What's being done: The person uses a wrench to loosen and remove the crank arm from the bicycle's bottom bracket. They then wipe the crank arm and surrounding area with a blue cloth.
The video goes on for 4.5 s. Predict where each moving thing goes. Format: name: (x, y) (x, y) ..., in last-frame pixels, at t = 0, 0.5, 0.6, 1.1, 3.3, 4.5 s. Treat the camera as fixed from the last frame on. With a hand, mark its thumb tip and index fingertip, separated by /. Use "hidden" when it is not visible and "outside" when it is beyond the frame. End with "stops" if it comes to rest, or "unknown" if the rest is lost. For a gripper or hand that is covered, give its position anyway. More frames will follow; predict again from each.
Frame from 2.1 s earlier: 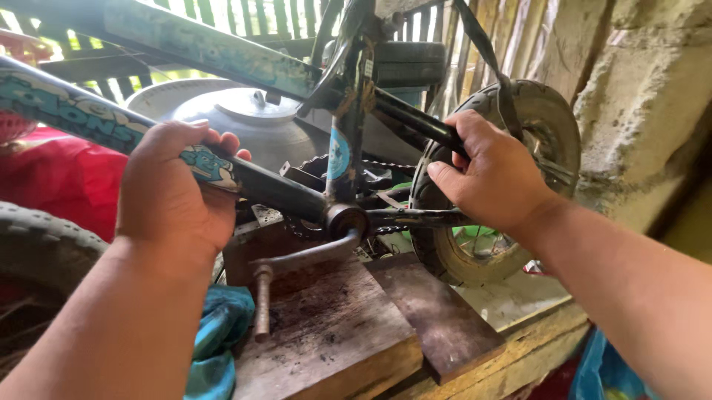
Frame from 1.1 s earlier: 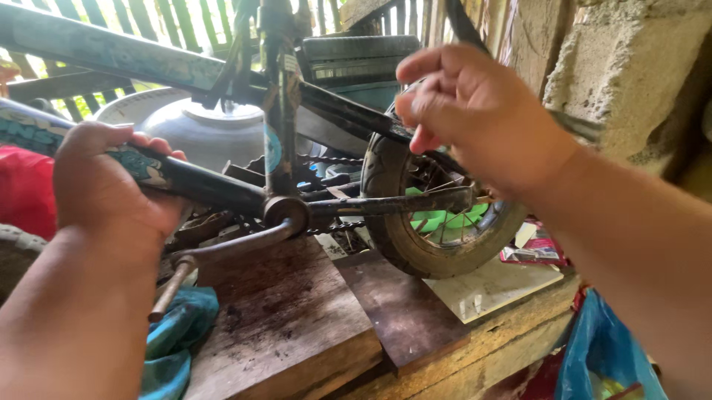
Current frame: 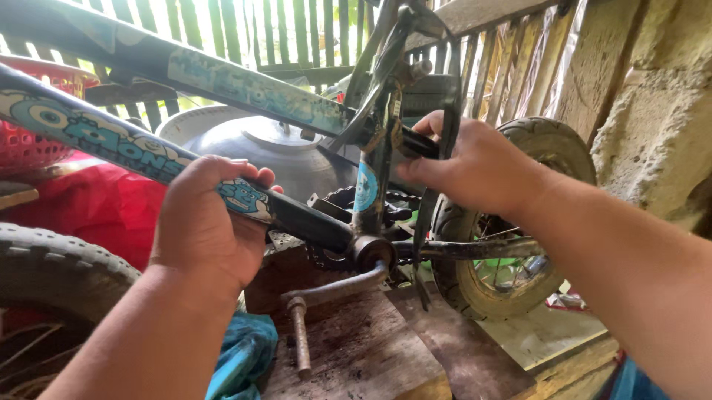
left hand: (233, 165)/(228, 162) (188, 133)/(194, 130) (184, 131)/(187, 127) (138, 119)/(141, 124) unknown
right hand: (403, 172)/(414, 158) (419, 158)/(446, 149) (425, 159)/(447, 147) (417, 175)/(451, 161) (423, 188)/(444, 167) (500, 200)/(505, 203)

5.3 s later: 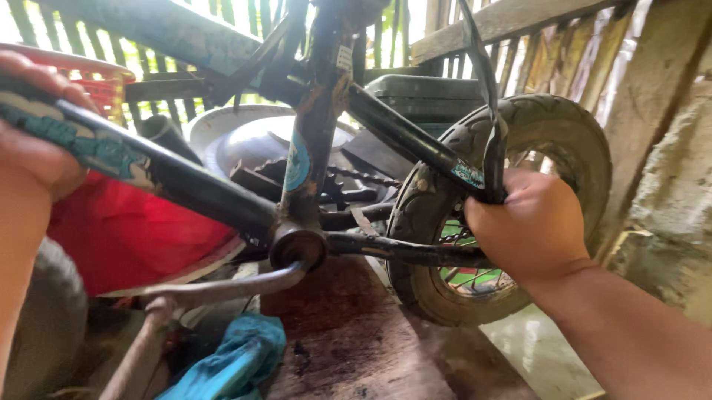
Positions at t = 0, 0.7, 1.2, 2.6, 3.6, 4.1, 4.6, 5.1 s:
small black bicycle with blue stickers: (304, 162) (321, 133) (312, 156) (309, 166) (302, 167) (300, 169) (303, 167) (306, 167)
left hand: (17, 64)/(45, 70) (22, 9)/(46, 21) (56, 38)/(72, 49) (96, 74)/(99, 86) (76, 78)/(93, 85) (73, 84)/(87, 87) (89, 90)/(107, 87) (96, 92)/(106, 97)
right hand: (475, 194)/(474, 196) (487, 191)/(482, 192) (475, 198)/(470, 192) (464, 202)/(469, 201) (466, 209)/(474, 213) (473, 214)/(476, 214) stops

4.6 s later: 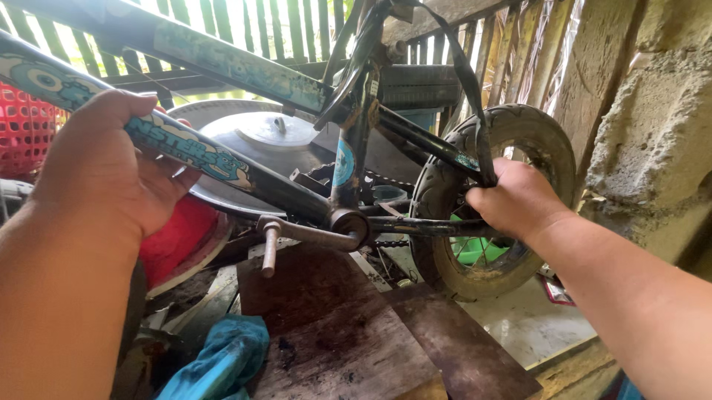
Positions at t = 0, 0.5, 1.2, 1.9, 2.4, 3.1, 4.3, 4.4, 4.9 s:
long black rubber strap: (472, 89) (472, 89) (472, 89) (472, 89) (472, 89) (472, 89) (442, 112) (435, 106) (446, 107)
left hand: (144, 102)/(152, 99) (147, 104)/(150, 108) (134, 97)/(127, 96) (140, 108)/(132, 108) (139, 113)/(129, 112) (135, 119)/(125, 117) (275, 108)/(263, 114) (308, 92)/(289, 114) (376, 82)/(350, 52)
right hand: (475, 195)/(480, 188) (480, 194)/(482, 190) (479, 184)/(480, 189) (478, 184)/(478, 190) (473, 181)/(471, 184) (470, 183)/(468, 183) (419, 139)/(450, 100) (414, 114)/(441, 89) (403, 10)/(403, 46)

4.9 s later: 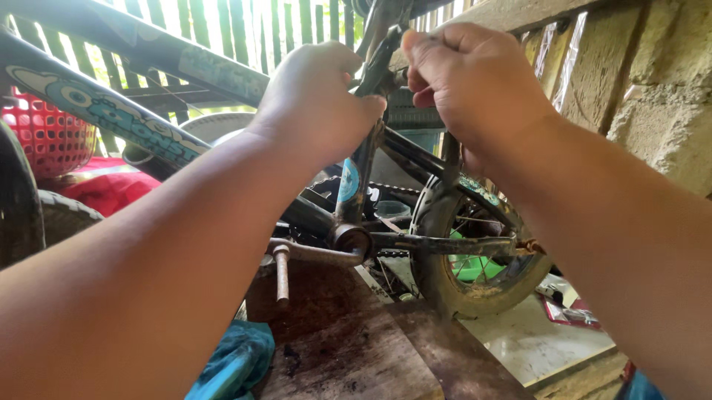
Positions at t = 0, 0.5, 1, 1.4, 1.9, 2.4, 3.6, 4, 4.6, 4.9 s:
long black rubber strap: (445, 122) (467, 132) (441, 132) (430, 119) (368, 143) (394, 130) (450, 111) (343, 140) (375, 191) (412, 186)
left hand: (379, 98)/(357, 71) (357, 86)/(335, 88) (372, 105)/(348, 95) (332, 79)/(302, 85) (326, 78)/(295, 85) (373, 104)/(349, 113) (227, 147)/(208, 88) (299, 174)/(303, 153) (288, 161)/(290, 167) (244, 133)/(249, 155)
right hand: (404, 37)/(405, 68) (448, 75)/(441, 95) (394, 28)/(403, 76) (407, 33)/(415, 49) (386, 158)/(387, 172) (400, 61)/(403, 68) (446, 103)/(442, 110) (343, 152)/(338, 158) (365, 178)/(360, 170) (398, 183)/(394, 173)

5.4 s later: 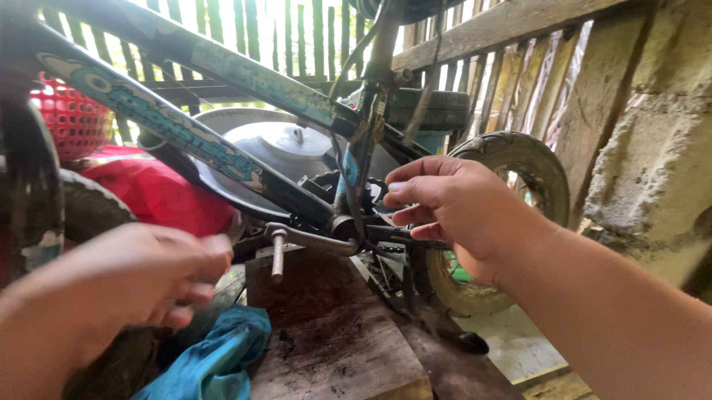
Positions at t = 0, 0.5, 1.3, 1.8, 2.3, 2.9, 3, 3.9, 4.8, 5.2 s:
blue cloth: (217, 356) (190, 371) (127, 305) (127, 291) (206, 271) (140, 273) (144, 274) (216, 246) (45, 251) (32, 281)
left hand: (227, 244)/(224, 271) (197, 356)/(189, 351) (150, 177)/(164, 165) (173, 173)/(172, 162) (215, 207)/(210, 200) (146, 98)/(165, 106) (179, 117)/(195, 101) (269, 290)/(274, 270) outside/(22, 87) (74, 98)/(99, 76)
right hand: (398, 188)/(392, 184) (350, 200)/(346, 199) (167, 143)/(172, 112) (209, 109)/(188, 137) (309, 92)/(277, 110) (154, 170)/(145, 87) (176, 156)/(170, 111) (274, 74)/(242, 95) (167, 158)/(179, 96) (51, 204)/(80, 122)

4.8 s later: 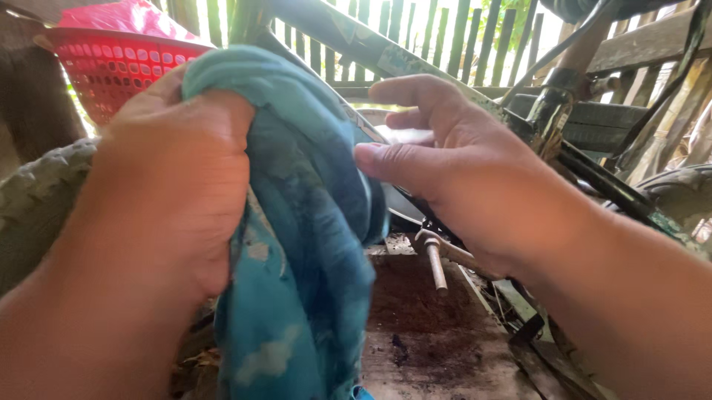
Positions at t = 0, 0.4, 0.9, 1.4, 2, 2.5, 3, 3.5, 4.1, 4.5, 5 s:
blue cloth: (298, 222) (333, 250) (349, 238) (354, 237) (362, 233) (350, 217) (329, 241) (350, 250) (347, 241) (345, 243) (355, 240)
left hand: (250, 94)/(272, 85) (322, 97)/(334, 78) (346, 179)/(357, 68) (341, 168)/(298, 131) (361, 190)/(283, 111) (233, 104)/(293, 113) (203, 58)/(280, 83) (336, 137)/(357, 117) (225, 86)/(305, 94) (239, 90)/(308, 100) (292, 145)/(291, 125)
right hand: (365, 153)/(369, 96) (303, 184)/(304, 116) (360, 72)/(317, 97) (386, 61)/(323, 74) (391, 98)/(323, 108) (402, 91)/(355, 94) (382, 104)/(344, 90) (351, 120)/(316, 134) (360, 102)/(331, 135) (359, 122)/(301, 169) (380, 98)/(325, 126)

